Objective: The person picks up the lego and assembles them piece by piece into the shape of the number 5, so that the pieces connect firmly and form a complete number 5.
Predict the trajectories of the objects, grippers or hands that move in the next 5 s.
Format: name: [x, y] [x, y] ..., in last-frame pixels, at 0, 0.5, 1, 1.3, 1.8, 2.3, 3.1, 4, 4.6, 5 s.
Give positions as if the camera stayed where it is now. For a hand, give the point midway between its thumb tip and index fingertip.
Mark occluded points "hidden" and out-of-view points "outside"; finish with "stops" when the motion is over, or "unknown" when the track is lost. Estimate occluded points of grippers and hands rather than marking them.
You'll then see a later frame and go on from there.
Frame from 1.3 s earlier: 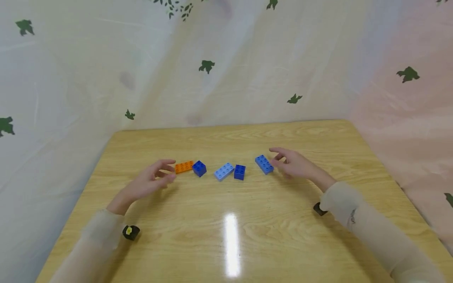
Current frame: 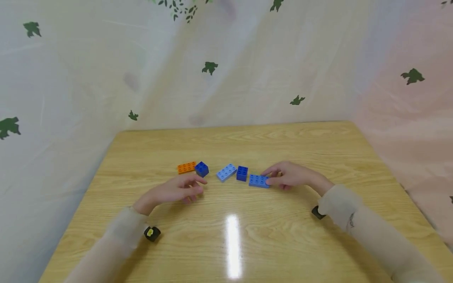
medium blue flat 2x4 lego plate: [259, 181] [242, 192] [235, 194] stops
dark blue 2x2 lego brick: [242, 173] [242, 173] [242, 173] [242, 173] [242, 173] [242, 173] [241, 173] [242, 176] [241, 184] [241, 186]
left hand: [205, 187] [221, 190] [228, 188] stops
right hand: [265, 180] [246, 190] [241, 192] [241, 191] [240, 191] [242, 189] [243, 173] [243, 174] [243, 182] unknown

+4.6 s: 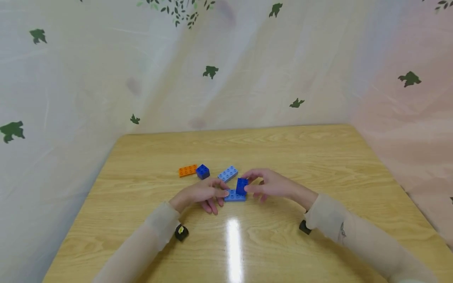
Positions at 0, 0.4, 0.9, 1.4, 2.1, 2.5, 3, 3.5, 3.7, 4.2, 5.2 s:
left hand: [229, 192] [229, 193] [229, 192] [229, 192] [230, 192] [225, 187] [226, 178] [227, 179] stops

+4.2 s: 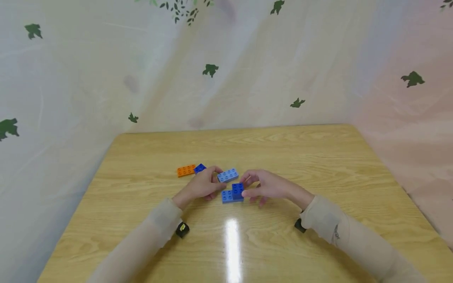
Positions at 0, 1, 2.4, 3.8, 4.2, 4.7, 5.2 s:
light blue flat 2x4 lego plate: [228, 175] [230, 179] [231, 188] stops
left hand: [226, 180] [227, 182] [227, 190] stops
right hand: [242, 189] [242, 175] [242, 187] [241, 191] [241, 190] stops

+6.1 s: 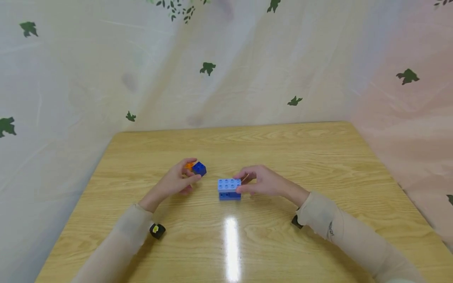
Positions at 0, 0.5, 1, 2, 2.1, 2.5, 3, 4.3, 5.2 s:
dark blue 2x2 lego brick: [199, 169] [200, 169] [201, 174] [214, 176] [215, 176] [219, 178] [221, 179] stops
left hand: [200, 168] [202, 170] [204, 176] [215, 177] [217, 177] [222, 180] [224, 181] [229, 186] [228, 187]

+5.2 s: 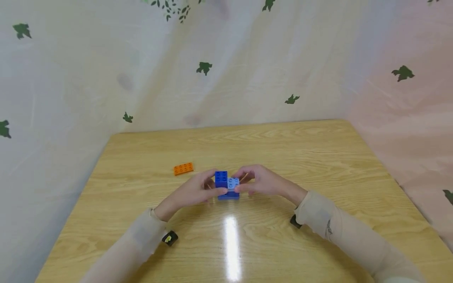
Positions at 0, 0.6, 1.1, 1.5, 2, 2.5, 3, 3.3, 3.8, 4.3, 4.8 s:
orange flat 2x4 lego plate: [183, 168] [183, 168] [183, 168] [183, 168] [184, 170] [184, 171] [188, 166] [195, 161] [212, 160] [224, 166] [228, 174]
left hand: [226, 186] [192, 167] [181, 167] [183, 168] [185, 172] [185, 173] [188, 170] [195, 166] [210, 165] [221, 172] [225, 177]

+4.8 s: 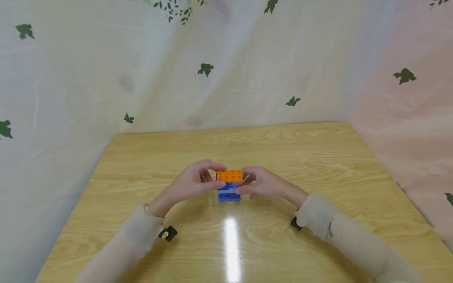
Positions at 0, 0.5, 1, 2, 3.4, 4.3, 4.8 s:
medium blue flat 2x4 lego plate: [229, 199] [229, 199] [228, 199] [229, 199] [230, 200] [229, 200] [231, 209]
right hand: [236, 188] [237, 188] [237, 189] [237, 188] [235, 178] [235, 180] [236, 170]

